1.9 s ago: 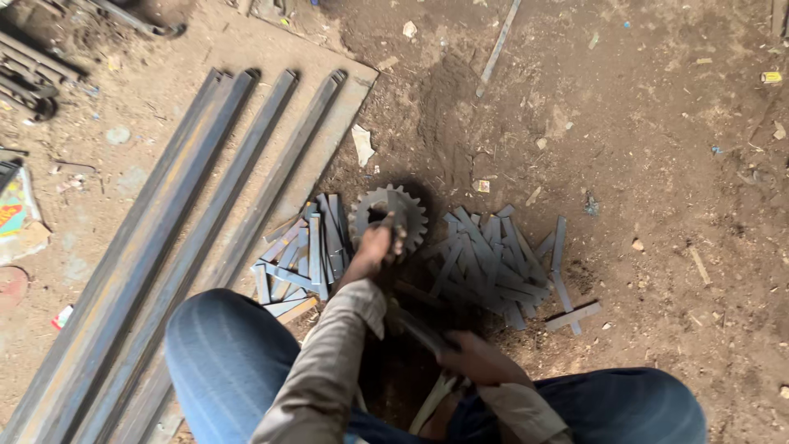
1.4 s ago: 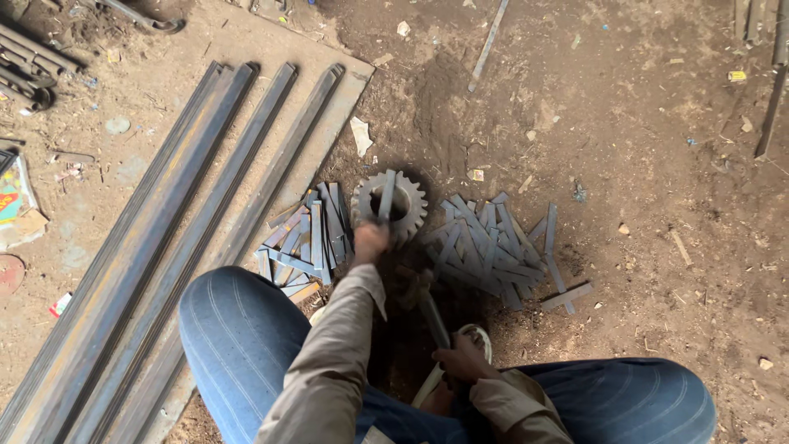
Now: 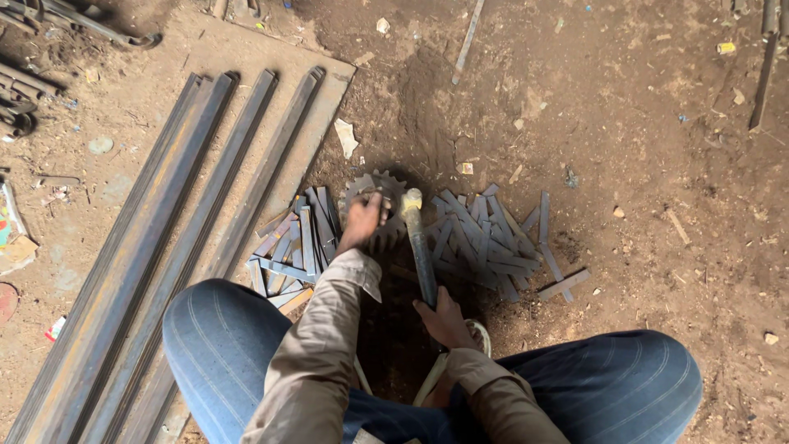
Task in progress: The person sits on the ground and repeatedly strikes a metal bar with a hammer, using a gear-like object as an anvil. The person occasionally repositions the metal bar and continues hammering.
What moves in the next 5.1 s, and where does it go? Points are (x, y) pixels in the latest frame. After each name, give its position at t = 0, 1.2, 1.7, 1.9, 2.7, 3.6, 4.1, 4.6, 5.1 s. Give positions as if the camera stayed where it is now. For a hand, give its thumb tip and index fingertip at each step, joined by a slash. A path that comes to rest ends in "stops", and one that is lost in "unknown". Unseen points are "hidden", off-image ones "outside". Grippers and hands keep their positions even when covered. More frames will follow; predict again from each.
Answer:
ball-peen hammer: (420, 250) (434, 242) (472, 204) (444, 203) (420, 237) (405, 236) (392, 227) (375, 217) (412, 240)
short flat metal strip: (374, 201) (387, 194) (386, 200) (386, 200) (382, 199) (355, 205) (361, 217) (358, 220) (361, 187)
left hand: (378, 195)/(386, 205) (383, 234)/(381, 234) (381, 232)/(375, 236) (382, 235)/(379, 241) (379, 215)/(387, 221) (352, 227)/(353, 239) (359, 236)/(361, 246) (359, 244)/(359, 252) (374, 211)/(371, 204)
right hand: (415, 302)/(429, 302) (412, 286)/(426, 282) (428, 269)/(437, 263) (415, 261)/(427, 256) (422, 289)/(439, 295) (406, 291)/(415, 292) (398, 281)/(409, 282) (388, 262)/(406, 258) (418, 292)/(432, 299)

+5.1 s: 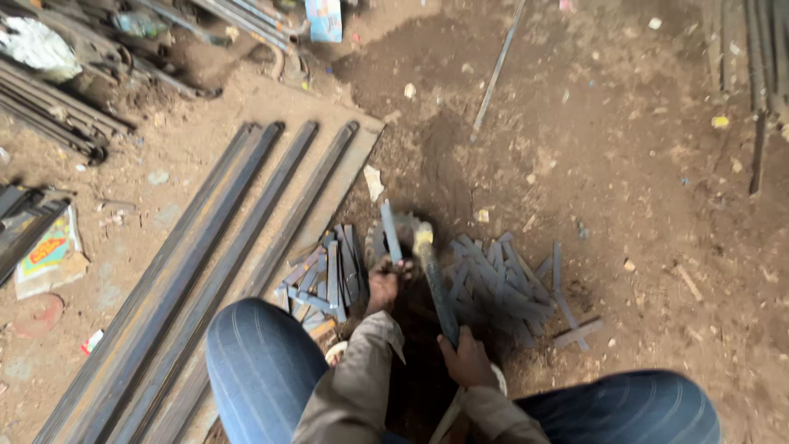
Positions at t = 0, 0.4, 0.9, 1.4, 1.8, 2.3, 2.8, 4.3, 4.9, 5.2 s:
ball-peen hammer: (436, 286) (441, 291) (447, 291) (443, 295) (455, 266) (454, 285) (448, 289) (450, 291) (431, 277) (458, 257)
short flat metal strip: (391, 232) (410, 217) (400, 239) (407, 242) (410, 233) (408, 237) (408, 236) (393, 235) (402, 249) (403, 245)
left hand: (401, 255)/(398, 249) (397, 218)/(407, 224) (396, 253)/(403, 254) (402, 248)/(405, 259) (403, 261)/(398, 271) (404, 268)/(397, 274) (403, 232)/(414, 250) (387, 260)/(382, 266) (399, 272)/(392, 282) (397, 274)/(390, 279)
right hand: (440, 339)/(453, 347) (442, 332)/(450, 346) (444, 335)/(450, 349) (442, 351)/(451, 357) (451, 340)/(460, 331) (451, 343)/(466, 345) (447, 342)/(465, 349) (446, 344)/(457, 354) (436, 329)/(449, 329) (448, 317)/(459, 311)

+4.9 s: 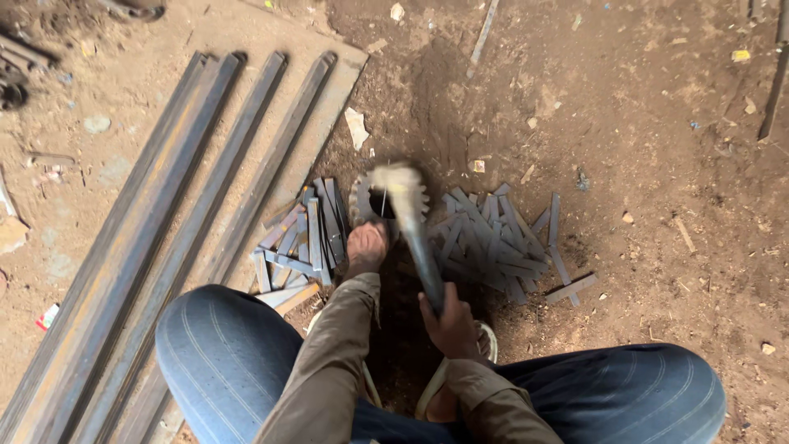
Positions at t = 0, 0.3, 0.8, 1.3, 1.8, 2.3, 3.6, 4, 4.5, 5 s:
ball-peen hammer: (415, 237) (445, 216) (440, 227) (440, 238) (438, 215) (416, 198) (437, 239) (442, 254) (482, 254) (442, 242)
short flat metal strip: (383, 201) (384, 197) (387, 192) (388, 191) (370, 192) (360, 204) (384, 185) (391, 195) (397, 185) (387, 188)
left hand: (381, 225)/(374, 236) (379, 229)/(372, 234) (384, 224)/(383, 234) (386, 193)/(392, 204) (368, 220)/(361, 227) (361, 228)/(352, 233) (389, 197)/(400, 218) (395, 201)/(394, 216) (390, 212)/(384, 221) (392, 203)/(392, 217)
right hand: (422, 292)/(436, 290) (435, 281)/(446, 273) (438, 282)/(451, 283) (439, 290)/(455, 293) (425, 292)/(436, 284) (419, 271)/(426, 254) (443, 294)/(448, 300) (442, 314)/(454, 311) (449, 292)/(466, 285) (445, 300)/(460, 296)

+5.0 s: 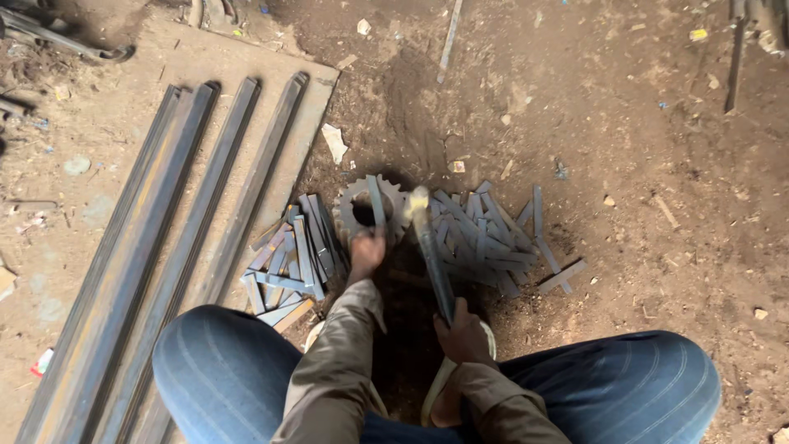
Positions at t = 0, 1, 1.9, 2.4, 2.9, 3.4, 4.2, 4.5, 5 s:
ball-peen hammer: (430, 257) (430, 268) (422, 253) (422, 256) (420, 257) (423, 256) (485, 257) (423, 242) (418, 251)
short flat metal strip: (376, 205) (475, 220) (533, 248) stops
short flat metal strip: (302, 250) (302, 250) (305, 242) (348, 195) (376, 217) (378, 213) (388, 204) (377, 205) (376, 170)
left hand: (379, 221)/(380, 235) (453, 216)/(451, 207) (315, 265)/(307, 270) (351, 221)/(354, 222) (367, 211)/(379, 218) (384, 213)/(388, 217) (387, 234)/(381, 244) (378, 234)/(375, 244) (378, 208)/(377, 199)
right hand: (437, 315)/(453, 309) (427, 321)/(448, 316) (423, 314)/(445, 308) (418, 315)/(438, 313) (421, 317)/(441, 317) (424, 316)/(441, 314) (439, 303)/(451, 287) (423, 301)/(434, 300) (418, 304)/(434, 310)

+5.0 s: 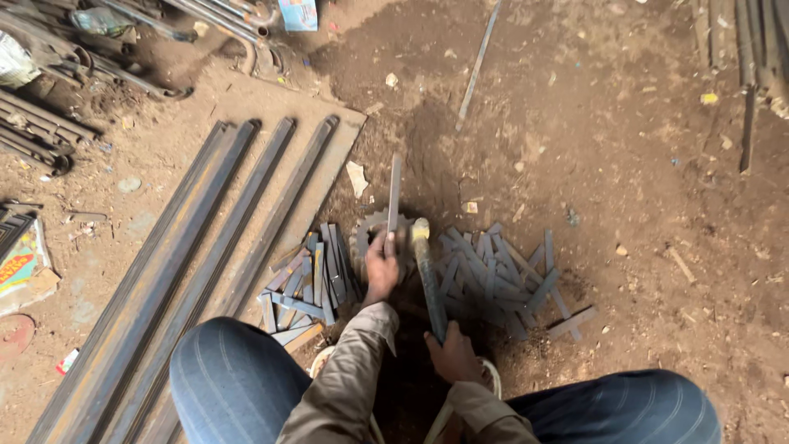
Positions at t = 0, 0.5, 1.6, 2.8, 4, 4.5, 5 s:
ball-peen hammer: (429, 281) (431, 274) (430, 281) (481, 233) (441, 270) (409, 224) (425, 267)
short flat metal strip: (393, 201) (398, 246) (389, 240) (397, 237) (373, 236) (368, 242) (370, 236)
left hand: (393, 236)/(392, 229) (405, 245)/(413, 245) (386, 223)/(395, 235) (392, 261)/(386, 270) (371, 249)/(383, 266) (369, 264)/(368, 275) (374, 254)/(379, 258)
right hand: (426, 333)/(442, 342) (424, 321)/(437, 330) (427, 335)/(445, 341) (452, 304)/(461, 298) (440, 321)/(447, 333) (414, 288)/(421, 280) (440, 312)/(446, 314)

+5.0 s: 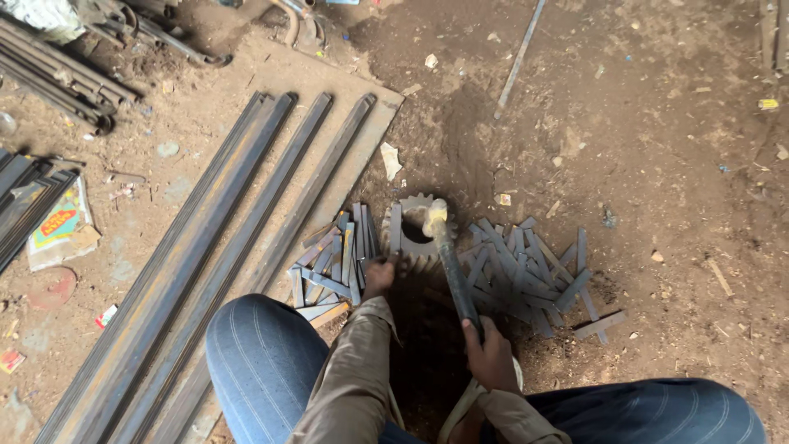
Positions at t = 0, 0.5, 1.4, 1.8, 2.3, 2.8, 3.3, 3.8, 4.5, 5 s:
ball-peen hammer: (452, 271) (452, 274) (466, 279) (464, 279) (465, 288) (461, 284) (461, 280) (468, 284) (472, 276) (454, 273)
short flat metal strip: (394, 232) (403, 233) (419, 234) (421, 229) (418, 221) (399, 229) (420, 221) (425, 229) stops
left hand: (396, 250)/(401, 255) (384, 187)/(396, 184) (414, 225)/(429, 234) (411, 241)/(418, 245) (428, 222)/(417, 228) (408, 228)/(404, 230) (411, 251)/(401, 252) (424, 231)/(431, 238) (424, 256)/(420, 268) (424, 259)/(422, 265)
right hand: (465, 322)/(469, 322) (465, 324)/(466, 333) (480, 331)/(476, 336) (476, 330)/(476, 336) (469, 345)/(476, 346) (463, 338)/(464, 346) (461, 335)/(468, 346) (464, 335)/(471, 347) (467, 336)/(477, 336) (460, 326)/(472, 331)

